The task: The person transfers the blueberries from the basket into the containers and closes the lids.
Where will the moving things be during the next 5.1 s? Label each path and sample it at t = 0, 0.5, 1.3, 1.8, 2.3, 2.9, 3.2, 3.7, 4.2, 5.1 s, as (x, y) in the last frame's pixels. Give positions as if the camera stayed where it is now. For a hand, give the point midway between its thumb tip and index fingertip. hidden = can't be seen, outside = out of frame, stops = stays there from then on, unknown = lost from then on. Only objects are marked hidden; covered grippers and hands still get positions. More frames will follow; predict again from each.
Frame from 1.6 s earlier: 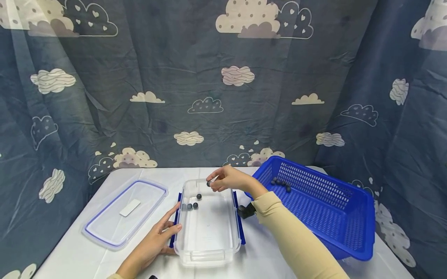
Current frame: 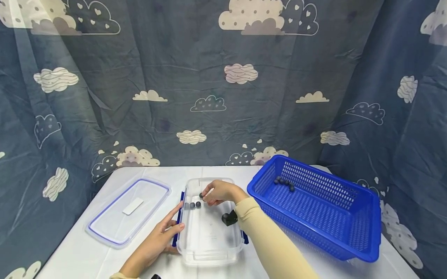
right hand: (210, 198) (209, 196) (213, 188) (216, 185) (221, 180) (246, 169) (266, 167) (292, 173) (297, 187) (297, 186)

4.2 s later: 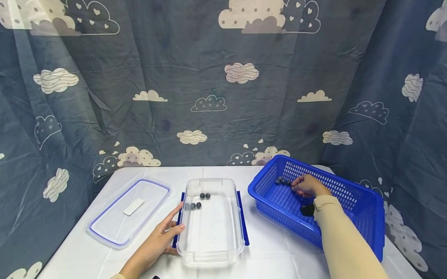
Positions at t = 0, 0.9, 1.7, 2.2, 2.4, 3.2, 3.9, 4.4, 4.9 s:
blueberry: (293, 189) (292, 187) (277, 175) (262, 173) (254, 174) (215, 186) (206, 200) (202, 209) (202, 209)
right hand: (298, 187) (299, 186) (282, 176) (268, 173) (260, 174) (222, 186) (214, 201) (215, 195) (221, 184)

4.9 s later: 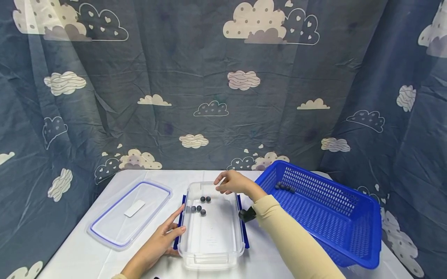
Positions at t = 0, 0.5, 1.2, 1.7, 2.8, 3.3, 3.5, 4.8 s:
right hand: (222, 187) (238, 177) (269, 171) (291, 178) (299, 191) (298, 193) (297, 192) (292, 185)

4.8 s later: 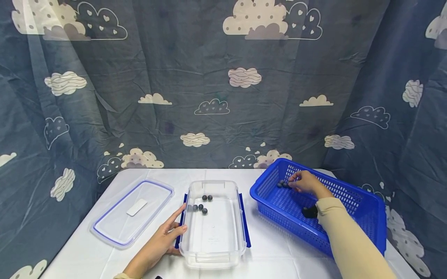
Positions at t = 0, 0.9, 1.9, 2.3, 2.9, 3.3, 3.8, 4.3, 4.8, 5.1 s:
blueberry: (288, 184) (269, 172) (224, 180) (215, 189) (209, 199) (204, 202) stops
right hand: (295, 183) (274, 173) (231, 180) (222, 189) (217, 199) (217, 196) (220, 188) (233, 179) (251, 171) (266, 169)

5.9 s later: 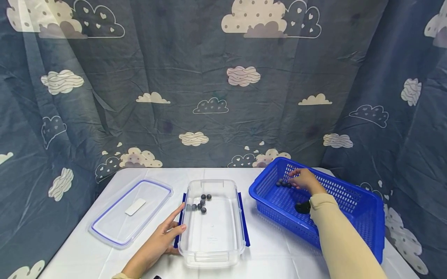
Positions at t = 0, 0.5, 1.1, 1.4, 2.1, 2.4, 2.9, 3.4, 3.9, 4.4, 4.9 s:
blueberry: (289, 185) (289, 185) (290, 185) (291, 185) (288, 185) (285, 183) (277, 178) (265, 176) (248, 177) (226, 187) (211, 197)
right hand: (296, 178) (296, 184) (297, 188) (298, 189) (297, 187) (292, 184) (283, 180) (270, 176) (254, 178) (232, 187) (219, 197)

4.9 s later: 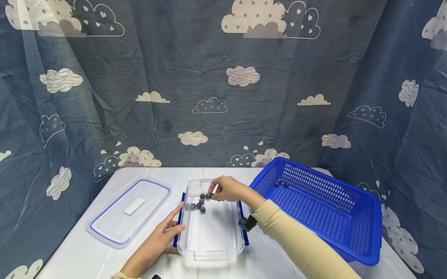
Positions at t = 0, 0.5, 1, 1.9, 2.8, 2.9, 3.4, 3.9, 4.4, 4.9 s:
blueberry: (211, 196) (204, 202) stops
right hand: (219, 196) (217, 198) (221, 192) (247, 173) (285, 174) (289, 176) (292, 184) (291, 185) (293, 190) (292, 189)

